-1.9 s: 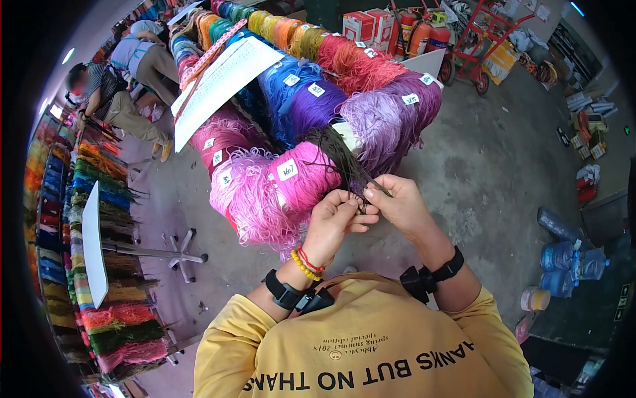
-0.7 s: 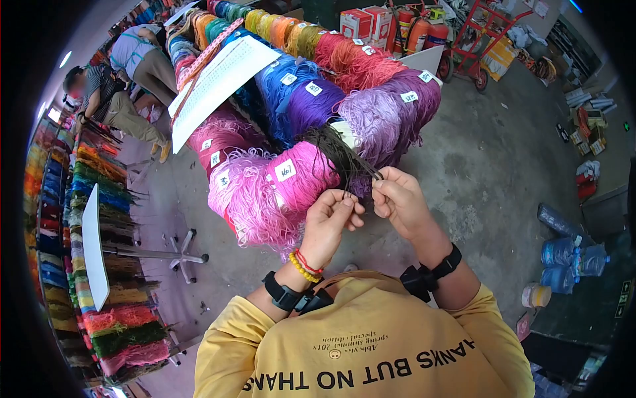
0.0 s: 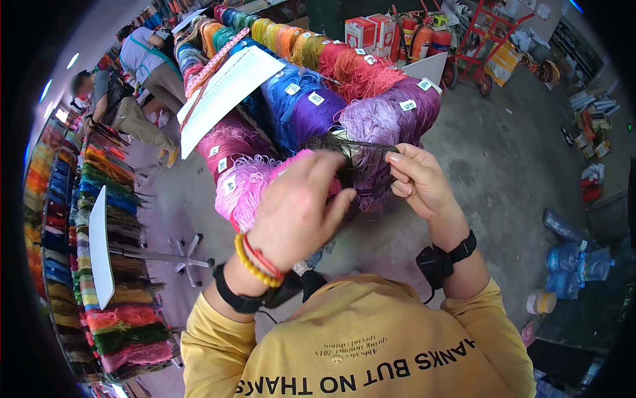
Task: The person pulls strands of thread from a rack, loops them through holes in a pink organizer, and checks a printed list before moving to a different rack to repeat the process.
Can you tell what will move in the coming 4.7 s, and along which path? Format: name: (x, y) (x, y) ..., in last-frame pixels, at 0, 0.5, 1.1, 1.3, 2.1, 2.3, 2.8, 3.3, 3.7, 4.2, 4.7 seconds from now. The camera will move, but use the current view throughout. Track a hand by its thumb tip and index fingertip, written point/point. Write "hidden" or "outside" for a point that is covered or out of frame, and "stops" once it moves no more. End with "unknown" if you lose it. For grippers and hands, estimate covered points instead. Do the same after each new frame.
dark olive thread strands: (366, 146) (378, 137) (472, 145) (491, 170) (505, 279) (505, 296) (210, 319) (98, 268) (96, 226) (102, 203) (131, 187)
left hand: (351, 193)/(344, 157) (366, 159)/(318, 152) (366, 150)/(316, 156) (365, 151)/(318, 156) (364, 151)/(317, 149) (351, 155)/(314, 139) (214, 344)/(234, 315) (87, 278)/(96, 282) (63, 236)/(69, 236) (85, 189)/(89, 189) (129, 180)/(132, 183)
right hand: (395, 152)/(391, 158) (409, 137)/(403, 148) (539, 163)/(533, 158) (582, 211)/(579, 207) (543, 305)/(540, 304) (523, 291)/(518, 295) (217, 330)/(225, 323) (107, 265)/(115, 264) (138, 218)/(142, 224) (165, 181)/(165, 168) (130, 183)/(133, 180)

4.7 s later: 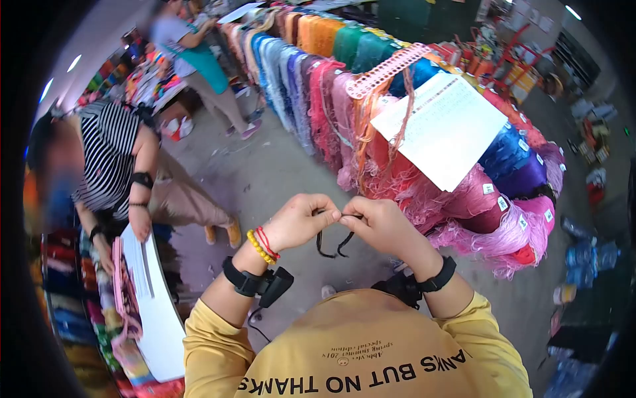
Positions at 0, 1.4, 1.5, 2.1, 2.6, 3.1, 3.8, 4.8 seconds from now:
dark olive thread strands: (343, 227) (362, 82) (360, 81) (335, 106) (337, 109) (349, 78) (350, 78) (327, 65)
left hand: (338, 215)/(333, 219) (357, 81)/(355, 83) (357, 82)/(357, 83) (355, 81)/(362, 84) (357, 83)/(363, 85) (335, 74)/(341, 75) (348, 76)/(361, 78) (299, 49)/(305, 55)
right hand: (347, 221)/(352, 216) (358, 81)/(361, 85) (357, 79)/(361, 83) (354, 83)/(359, 82) (359, 82)/(367, 85) (354, 90)/(364, 89) (356, 87)/(361, 93) (358, 84)/(364, 83)

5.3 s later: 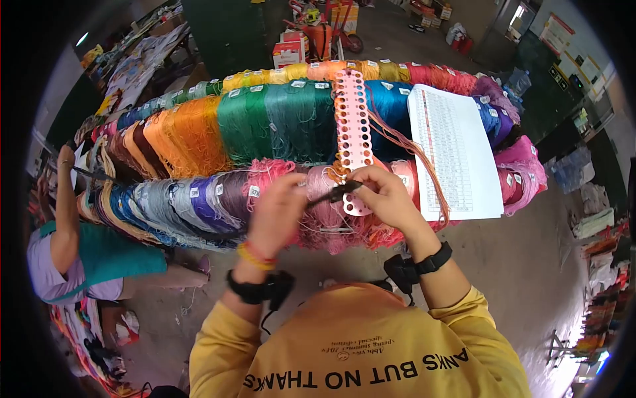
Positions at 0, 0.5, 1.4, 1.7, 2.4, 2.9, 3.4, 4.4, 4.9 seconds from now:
dark olive thread strands: (333, 194) (357, 180) (289, 193) (288, 193) (299, 192) (302, 191) (310, 189) (410, 265) (406, 298)
pink thread organizer: (353, 134) (356, 134) (363, 137) (363, 140) (364, 138) (364, 138) (370, 139) (316, 123) (343, 174)
printed paper list: (455, 154) (455, 154) (455, 154) (457, 153) (469, 156) (455, 158) (457, 158) (466, 144) (466, 147)
left hand: (300, 192)/(301, 181) (339, 190)/(339, 188) (324, 221)/(324, 221) (347, 210)/(348, 219) (350, 203)/(353, 214) (351, 201)/(353, 212) (358, 201)/(361, 212) (397, 341)/(388, 321) (405, 334)/(381, 304)
right hand: (356, 188)/(353, 183) (367, 178)/(366, 175) (360, 188)/(364, 185) (446, 196)/(454, 194) (481, 209)/(479, 207) (502, 185)/(504, 195) (496, 176)/(493, 179) (508, 172)/(503, 168) (507, 171)/(502, 169)

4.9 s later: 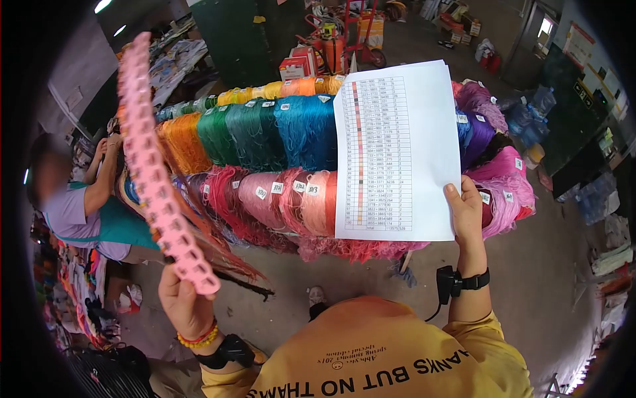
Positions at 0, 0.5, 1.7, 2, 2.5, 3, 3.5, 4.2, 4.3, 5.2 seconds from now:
dark olive thread strands: (238, 282) hidden hidden (207, 261) (169, 301) (120, 296) (110, 294) hidden hidden (81, 327)
pink thread organizer: (149, 174) (285, 149) (287, 152) (199, 172) (112, 255) (100, 272) (96, 283) (84, 314) (85, 318) (72, 323)
printed paper list: (397, 155) (407, 157) (422, 139) (362, 118) (201, 191) (128, 230) (109, 258) (105, 276) (103, 278) (84, 302)
left hand: (182, 284)/(188, 263) (271, 227)/(278, 222) (269, 224)/(276, 220) (217, 279)/(221, 266) (145, 292)/(146, 284) (123, 293)/(125, 289) (113, 291)/(114, 289) (91, 302)/(92, 301) (90, 307)/(90, 305) (80, 325)/(81, 325)
right hand: (448, 183)/(445, 181) (454, 185)/(451, 182) (470, 182)/(467, 174) (437, 165)/(430, 154) (231, 190)/(233, 185) (133, 221)/(136, 218) (111, 242)/(111, 240) (103, 258)/(104, 258) (101, 262)/(101, 262) (82, 296)/(84, 295)

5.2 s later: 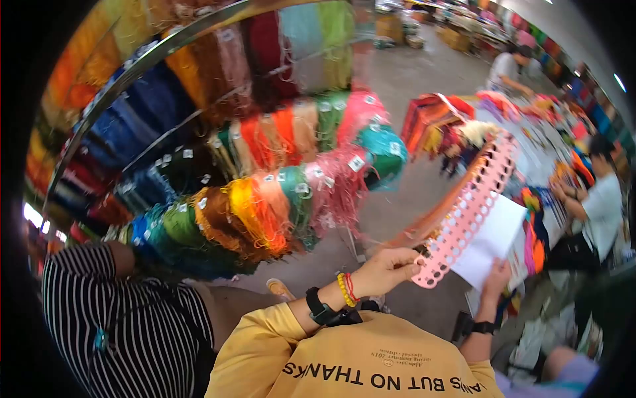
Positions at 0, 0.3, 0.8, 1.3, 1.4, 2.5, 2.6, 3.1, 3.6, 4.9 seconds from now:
dark olive thread strands: (422, 251) (358, 215) hidden hidden hidden (329, 184) (319, 185) hidden hidden (321, 191)
pink thread organizer: (469, 209) (399, 136) (292, 160) (296, 159) (298, 159) (336, 149) (329, 142) (315, 121) (302, 102) (319, 152)
printed paper list: (492, 239) (505, 151) (357, 157) (356, 160) (366, 164) (323, 128) (345, 120) (320, 186) (363, 161) (378, 147)
left hand: (418, 269)/(422, 266) (358, 240)/(362, 234) (308, 218)/(311, 210) (306, 212)/(312, 207) (302, 214)/(309, 209) (321, 203)/(318, 192) (305, 208)/(301, 197) (337, 205)/(341, 193) (361, 198)/(351, 182) (324, 201)/(325, 205)
right hand: (499, 258)/(498, 258) (543, 186)/(538, 182) (419, 157)/(411, 157) (414, 158)/(410, 157) (426, 160)/(422, 158) (369, 149)/(344, 152) (376, 146)/(351, 147) (378, 149)/(368, 152) (414, 132)/(406, 135) (414, 131)/(411, 115)

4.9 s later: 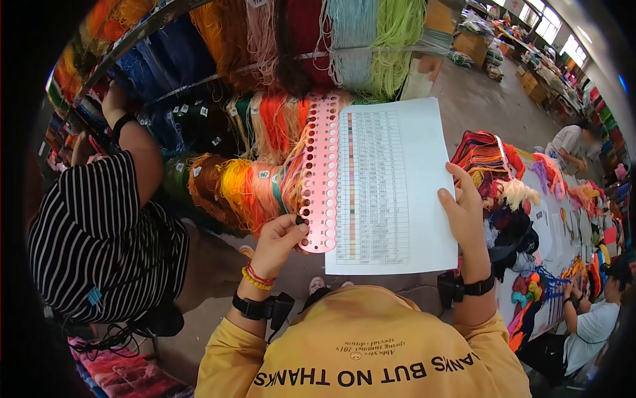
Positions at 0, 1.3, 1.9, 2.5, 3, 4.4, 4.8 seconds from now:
dark olive thread strands: (300, 220) (270, 225) hidden hidden hidden hidden hidden
pink thread organizer: (321, 171) (265, 136) stops
printed paper list: (393, 189) (381, 166) stops
left hand: (305, 226)/(306, 230) (196, 181)/(200, 180) (204, 115)/(209, 107) (202, 118)/(207, 109) (211, 126)/(217, 123) (219, 126)/(219, 129) (220, 131)/(224, 133)
right hand: (444, 189)/(449, 167) (465, 203)/(467, 185) (219, 127)/(225, 126) (220, 126)/(228, 126) (216, 128)/(217, 129) (219, 124)/(221, 128) (217, 121)/(220, 130)

